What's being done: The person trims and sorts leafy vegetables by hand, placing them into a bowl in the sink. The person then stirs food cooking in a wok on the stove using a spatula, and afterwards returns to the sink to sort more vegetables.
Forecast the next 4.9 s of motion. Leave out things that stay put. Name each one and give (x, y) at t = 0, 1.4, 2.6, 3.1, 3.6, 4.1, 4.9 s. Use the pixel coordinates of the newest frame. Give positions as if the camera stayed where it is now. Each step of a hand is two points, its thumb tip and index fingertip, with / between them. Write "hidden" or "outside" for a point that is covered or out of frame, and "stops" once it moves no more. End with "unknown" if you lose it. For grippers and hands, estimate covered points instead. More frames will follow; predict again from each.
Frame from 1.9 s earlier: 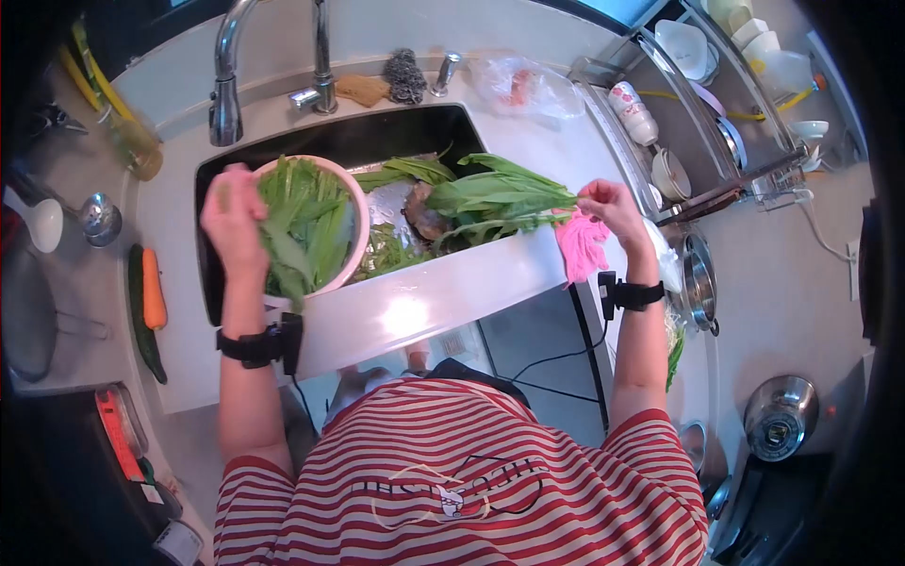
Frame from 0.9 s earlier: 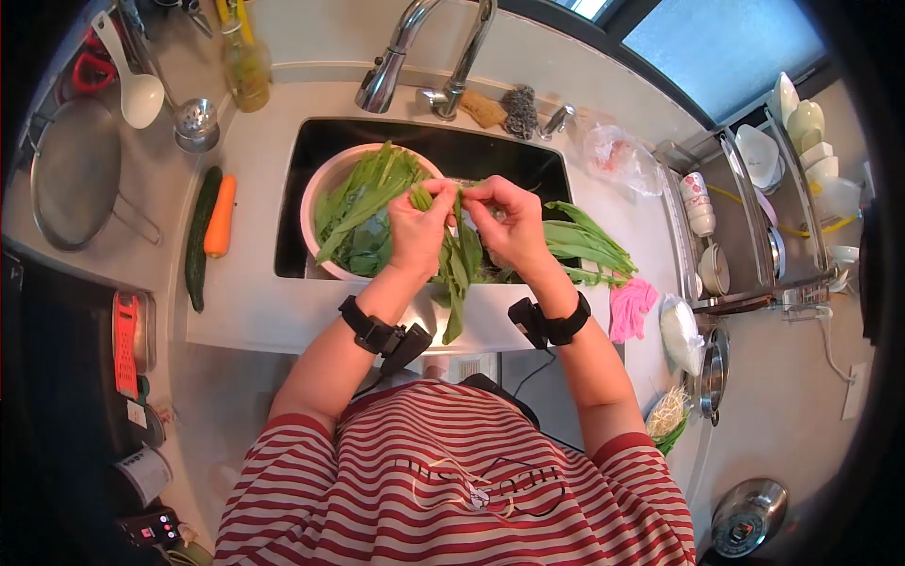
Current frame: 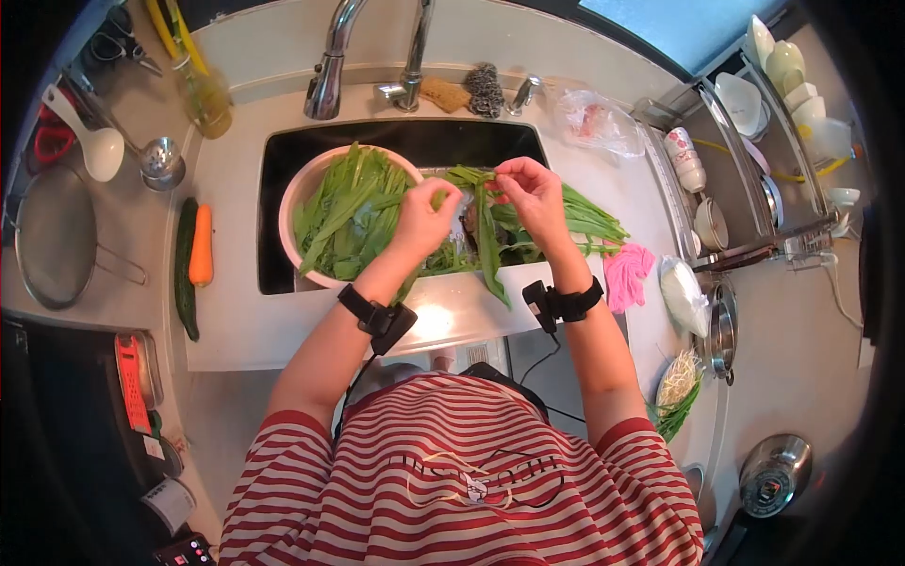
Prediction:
handful of green leaves: (421, 248) (437, 256) (444, 220) (416, 241) (346, 195) (360, 227) (347, 231)
long green leaf: (486, 241) (493, 205) hidden hidden hidden hidden hidden
left hand: (458, 192)/(457, 189) (462, 200)/(467, 200) (486, 201)/(485, 191) (445, 189)/(444, 183) (288, 128)/(287, 125) (362, 173)/(353, 163) (309, 310)/(292, 291)
right hand: (501, 171)/(498, 169) (499, 190)/(496, 186) (593, 198)/(595, 196) (471, 173)/(468, 169) (473, 238)/(472, 235) (354, 218)/(362, 204) (367, 201)/(332, 196)

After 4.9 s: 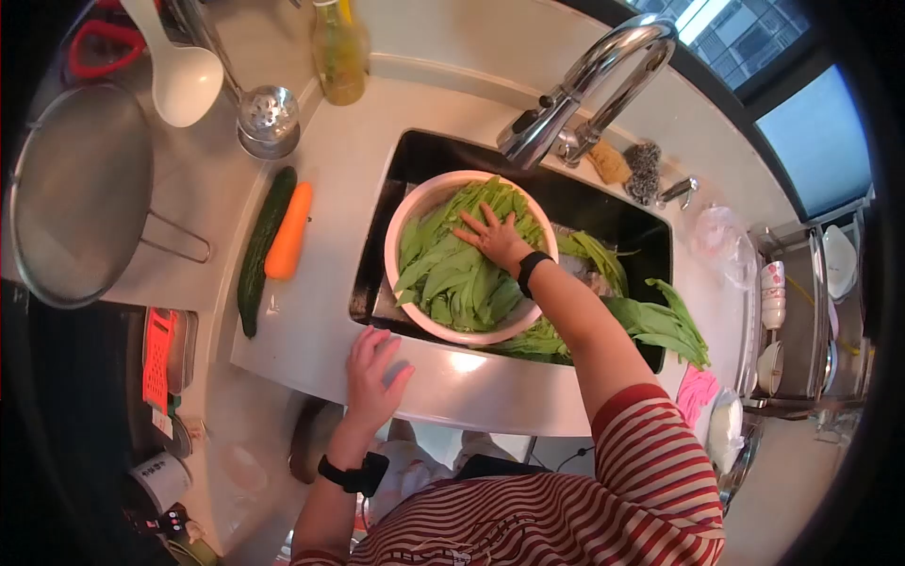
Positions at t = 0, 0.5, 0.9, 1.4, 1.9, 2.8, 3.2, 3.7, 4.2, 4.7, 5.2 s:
long green leaf: hidden hidden hidden hidden hidden (695, 337) (695, 344) (615, 323) (579, 351) (542, 338) (623, 329)
left hand: (410, 366)/(398, 340) (399, 366)/(395, 344) (401, 365)/(397, 345) (404, 358)/(400, 334) (512, 300)/(528, 261) (514, 275)/(512, 263) (653, 317)/(664, 306) (622, 308)/(623, 300) (606, 298)/(606, 292) (544, 239)/(542, 236) (622, 299)/(628, 287)
right hand: (491, 245)/(456, 225) (489, 261)/(471, 232) (474, 288)/(439, 262) (514, 271)/(514, 265) (673, 343)/(673, 333) (725, 368)/(726, 364) (711, 346)/(716, 335) (636, 311)/(630, 300) (619, 301)/(615, 291) (604, 326)/(602, 327) (667, 323)/(666, 320)

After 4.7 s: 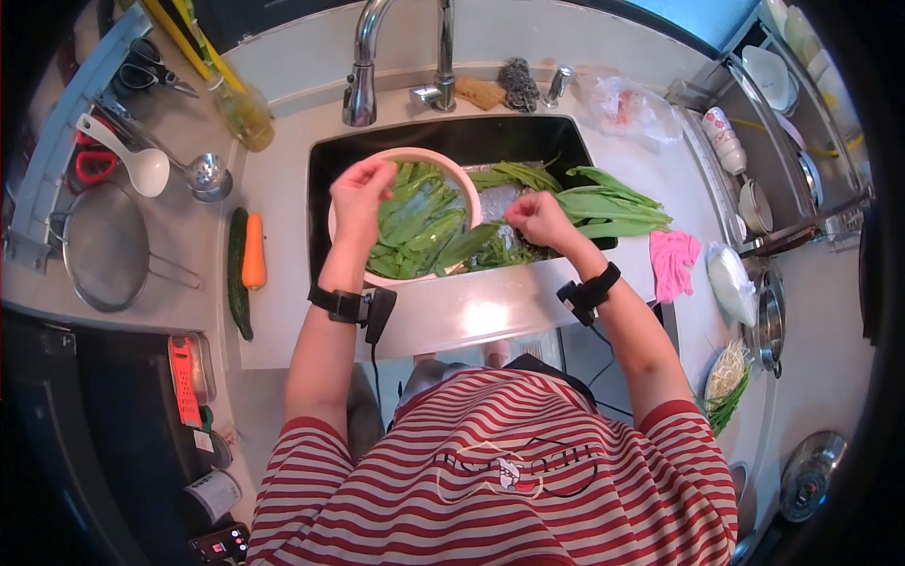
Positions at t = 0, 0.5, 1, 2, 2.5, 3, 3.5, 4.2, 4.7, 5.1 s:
long green leaf: (460, 246) (501, 201) (512, 210) (336, 193) (291, 180) (392, 193) hidden hidden hidden hidden
small bundle of green leaves: hidden hidden hidden hidden hidden hidden hidden (405, 243) (355, 262) (277, 251)
left hand: (390, 163)/(388, 161) (491, 180)/(491, 168) (513, 190)/(517, 179) (271, 175)/(270, 170) (240, 165)/(241, 162) (360, 148)/(363, 152) (437, 156)/(437, 155) (411, 236)/(403, 227) (352, 227)/(352, 227) (238, 209)/(240, 206)
right hand: (510, 215)/(510, 217) (537, 178)/(534, 176) (551, 178)/(550, 173) (585, 242)/(584, 234) (600, 239)/(598, 237) (658, 227)/(656, 221) (654, 189)/(653, 183) (425, 225)/(431, 219) (361, 216)/(361, 208) (497, 215)/(502, 216)

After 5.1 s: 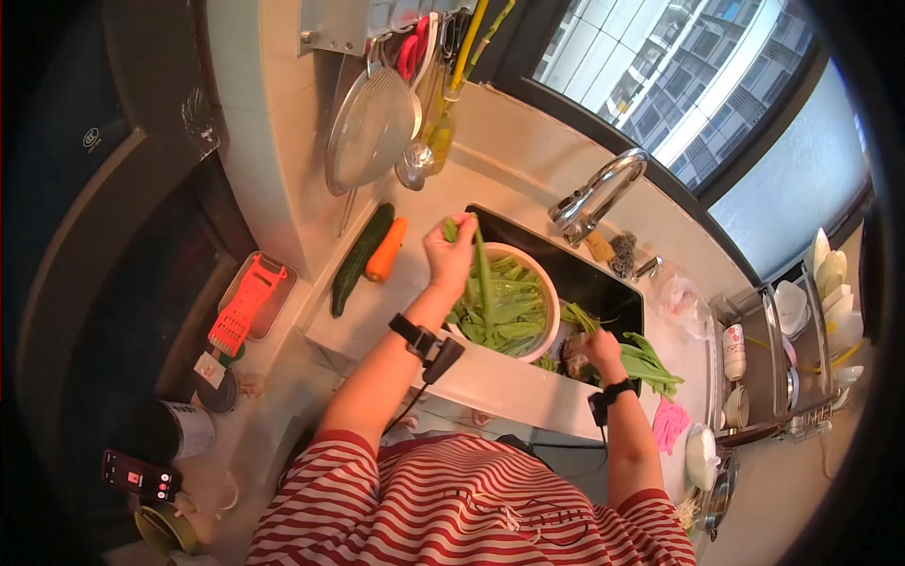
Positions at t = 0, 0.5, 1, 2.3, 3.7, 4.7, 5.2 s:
small bundle of green leaves: (478, 269) (491, 254) (517, 281) (549, 301) (556, 319) (506, 281) (547, 289)
left hand: (472, 217)/(472, 215) (479, 222)/(486, 224) (511, 235)/(518, 239) (577, 274)/(576, 271) (580, 290)/(580, 287) (500, 221)/(499, 218) (549, 237)/(551, 239)
right hand: (588, 338)/(589, 340) (656, 358)/(657, 359) (663, 393)/(666, 383) (683, 347)/(684, 345) (595, 290)/(590, 284) (611, 354)/(609, 350) (676, 396)/(678, 394)

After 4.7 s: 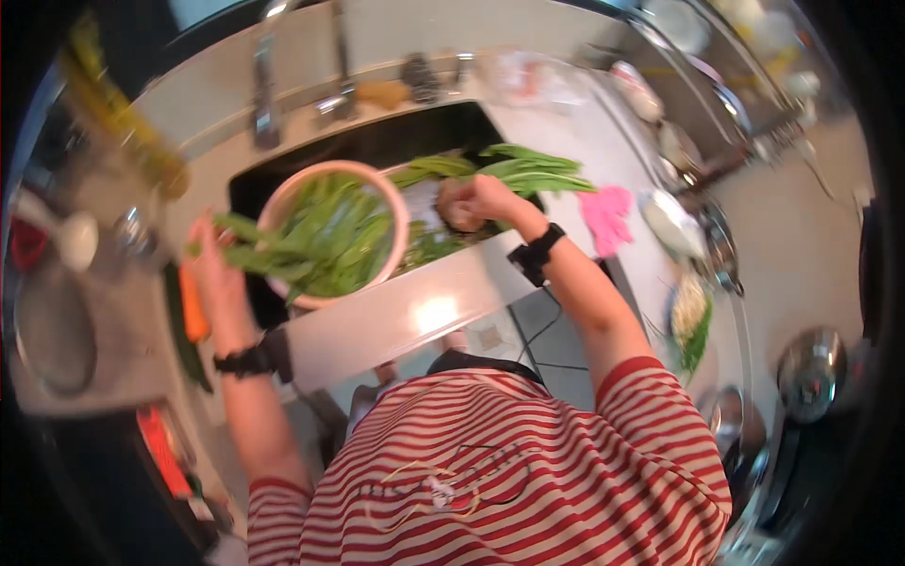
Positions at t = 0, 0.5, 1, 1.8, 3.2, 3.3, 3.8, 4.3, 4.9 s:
small bundle of green leaves: (269, 252) (282, 239) (311, 249) (344, 237) (339, 250) (337, 251) (314, 239) (260, 225) (287, 228)
left hand: (207, 215)/(209, 208) (252, 182)/(264, 176) (273, 183)/(286, 184) (331, 210)/(330, 202) (306, 227)/(301, 221) (302, 228)/(297, 222) (272, 201)/(274, 200) (178, 214)/(179, 214) (249, 184)/(251, 182)
right hand: (466, 202)/(463, 198) (595, 181)/(597, 177) (594, 171)/(597, 168) (344, 201)/(348, 191) (317, 210)/(328, 216) (316, 211)/(327, 218) (277, 182)/(281, 191) (460, 173)/(460, 172) (449, 177)/(455, 175)

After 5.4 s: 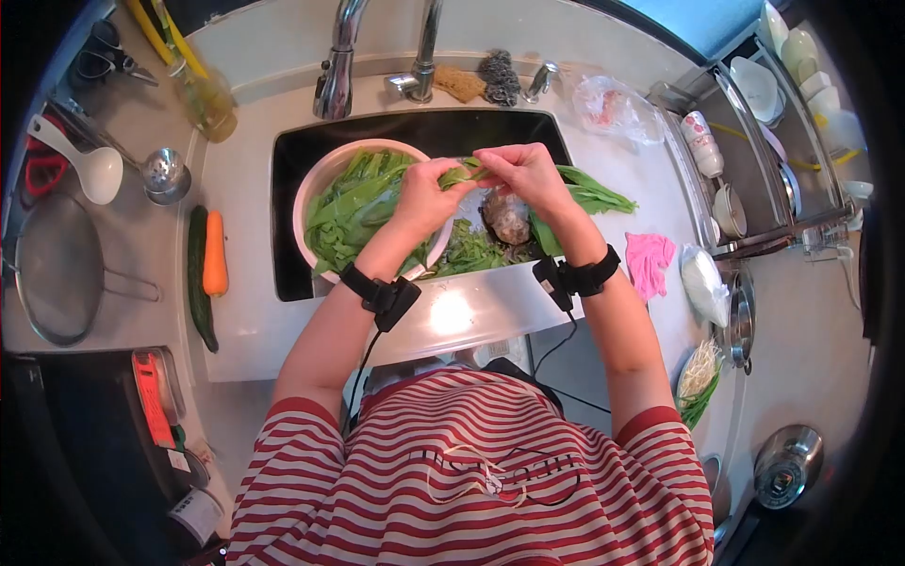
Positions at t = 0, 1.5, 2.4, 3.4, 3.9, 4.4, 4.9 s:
bunch of long leafy greens: (594, 194) (594, 194) (575, 192) (403, 286) (422, 308) (387, 307) (387, 307)
small bundle of green leaves: (431, 212) (358, 226) stops
left hand: (473, 181)/(466, 174) (392, 152)/(363, 130) (368, 253)/(356, 237) (392, 285)/(399, 261) (409, 305)/(416, 296) (356, 266)/(362, 255) (371, 241)/(377, 228)
right hand: (483, 156)/(476, 153) (515, 210)/(515, 204) (616, 204)/(622, 176) (439, 308)/(431, 285) (465, 321)/(449, 298) (473, 338)/(453, 308) (420, 224)/(417, 210)

